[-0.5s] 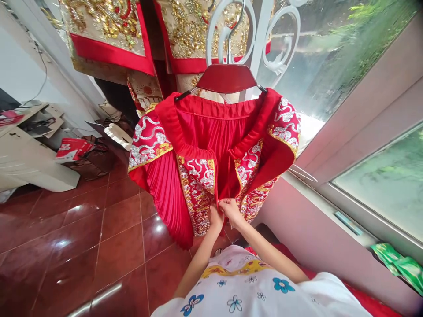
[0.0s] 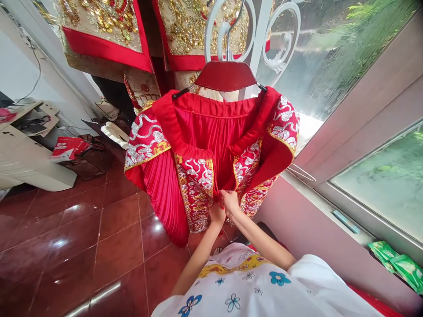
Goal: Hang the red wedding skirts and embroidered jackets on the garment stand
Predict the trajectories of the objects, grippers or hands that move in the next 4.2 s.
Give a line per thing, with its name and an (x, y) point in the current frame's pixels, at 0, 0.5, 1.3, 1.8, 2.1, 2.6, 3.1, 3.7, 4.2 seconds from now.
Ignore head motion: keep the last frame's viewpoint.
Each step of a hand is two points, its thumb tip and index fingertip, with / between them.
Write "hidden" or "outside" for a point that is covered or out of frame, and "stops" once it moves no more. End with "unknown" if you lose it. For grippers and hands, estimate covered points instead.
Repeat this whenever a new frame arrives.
red pleated embroidered skirt: (211, 163) (212, 164) (214, 165) (216, 171) (217, 167) (212, 166) (214, 163) (210, 163) (210, 167)
left hand: (224, 203)/(224, 206) (221, 208)/(219, 206) (208, 177)/(210, 180) (225, 172)/(231, 167) (230, 166)/(233, 169) (233, 166)/(235, 169) (230, 166)/(233, 163) (221, 214)/(217, 208) (222, 206)/(224, 206)
right hand: (218, 190)/(222, 196) (220, 194)/(221, 202) (253, 167)/(253, 172) (239, 166)/(237, 167) (245, 169)/(238, 165) (229, 197)/(225, 198) (224, 200)/(224, 203) (219, 203)/(221, 208) (223, 183)/(223, 186)

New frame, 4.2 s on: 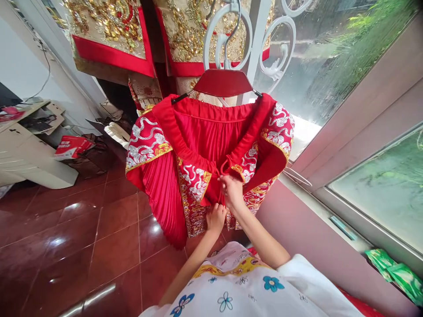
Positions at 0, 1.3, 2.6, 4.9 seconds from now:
left hand: (220, 208)/(222, 209) (209, 163)/(210, 161) (224, 195)/(215, 194) (134, 144)/(127, 136)
right hand: (220, 186)/(220, 189) (224, 157)/(220, 157) (237, 192)/(239, 191) (300, 133)/(296, 130)

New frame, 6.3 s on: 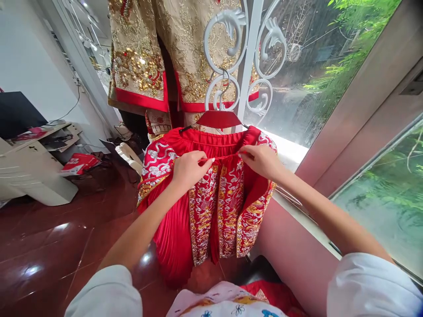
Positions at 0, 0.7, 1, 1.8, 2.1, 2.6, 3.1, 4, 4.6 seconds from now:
left hand: (213, 160)/(205, 165) (188, 140)/(191, 139) (213, 133)/(212, 134) (218, 146)/(219, 146) (201, 151)/(204, 151) (213, 154)/(209, 154) (211, 147)/(200, 158) (203, 142)/(197, 150) (208, 151)/(200, 163)
right hand: (245, 154)/(241, 155) (252, 169)/(259, 175) (232, 136)/(228, 141) (222, 143)/(226, 149) (241, 144)/(247, 150) (249, 143)/(248, 139) (257, 141)/(252, 138) (252, 125)/(252, 137) (246, 136)/(249, 149)

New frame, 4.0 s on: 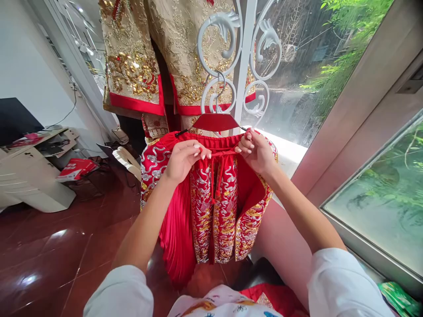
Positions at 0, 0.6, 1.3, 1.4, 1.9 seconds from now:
left hand: (200, 147)/(194, 155) (205, 156)/(198, 168) (169, 130)/(172, 128) (167, 128)/(170, 127) (160, 152)/(149, 143)
right hand: (249, 128)/(249, 140) (244, 139)/(247, 153) (258, 133)/(259, 144) (256, 134)/(253, 143) (263, 140)/(261, 150)

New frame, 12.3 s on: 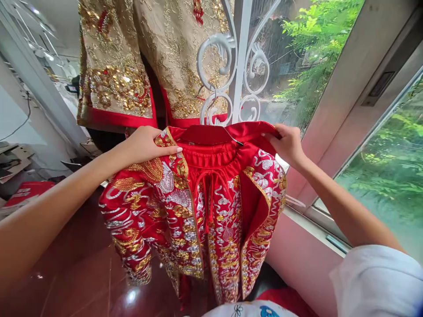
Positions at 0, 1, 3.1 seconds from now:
red embroidered jacket: (159, 198) (161, 192) (175, 190)
right hand: (264, 134)/(264, 135) (301, 155)/(296, 161) (288, 166)/(277, 165)

